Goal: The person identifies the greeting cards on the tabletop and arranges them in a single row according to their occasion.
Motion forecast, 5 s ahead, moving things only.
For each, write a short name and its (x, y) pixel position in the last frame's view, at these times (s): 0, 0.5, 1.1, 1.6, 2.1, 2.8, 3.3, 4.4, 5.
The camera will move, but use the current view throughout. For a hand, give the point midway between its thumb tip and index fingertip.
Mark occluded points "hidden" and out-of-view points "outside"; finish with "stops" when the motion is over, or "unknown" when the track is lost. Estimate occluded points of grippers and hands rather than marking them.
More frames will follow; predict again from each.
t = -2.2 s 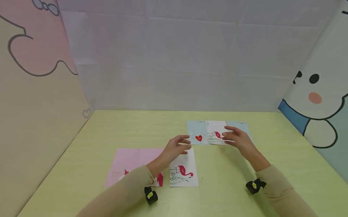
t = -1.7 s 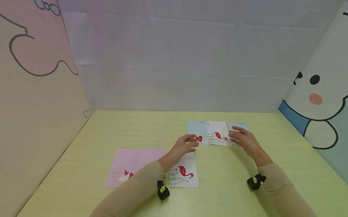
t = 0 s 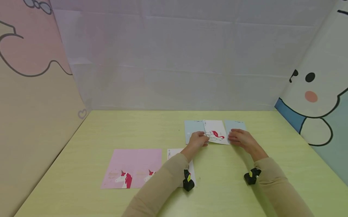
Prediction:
white flamingo greeting card: (216, 132) (215, 131) (217, 132) (218, 134) (214, 136) (213, 141) (211, 147) (209, 160) (209, 163)
left hand: (206, 135) (209, 136) (208, 137) (208, 140) (203, 140) (201, 145) (198, 151) (196, 164) (195, 167)
right hand: (231, 132) (230, 131) (228, 131) (226, 132) (224, 134) (223, 139) (222, 145) (219, 157) (218, 160)

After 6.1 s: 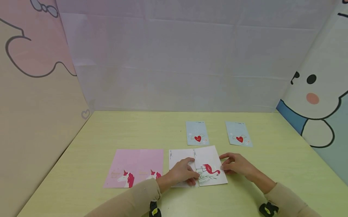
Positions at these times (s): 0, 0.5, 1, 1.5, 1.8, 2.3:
left hand: (197, 168) (198, 164) (191, 142) (188, 133) stops
right hand: (219, 163) (222, 154) (222, 136) (217, 131) (216, 131) (213, 132)

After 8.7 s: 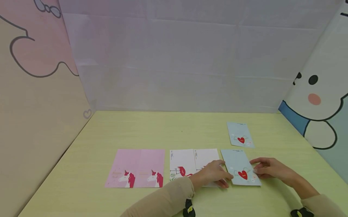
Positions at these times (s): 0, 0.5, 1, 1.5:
left hand: (229, 170) (229, 171) (231, 164) (230, 148)
right hand: (252, 167) (252, 167) (258, 155) (263, 141)

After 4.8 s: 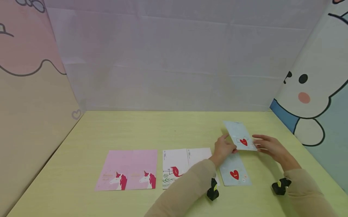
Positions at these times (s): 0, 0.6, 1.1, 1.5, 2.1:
light blue heart greeting card: (240, 136) (250, 140) (257, 147) (262, 154) (262, 162)
left hand: (231, 140) (240, 144) (247, 151) (251, 159) (254, 172)
right hand: (253, 138) (260, 142) (270, 149) (274, 156) (273, 164)

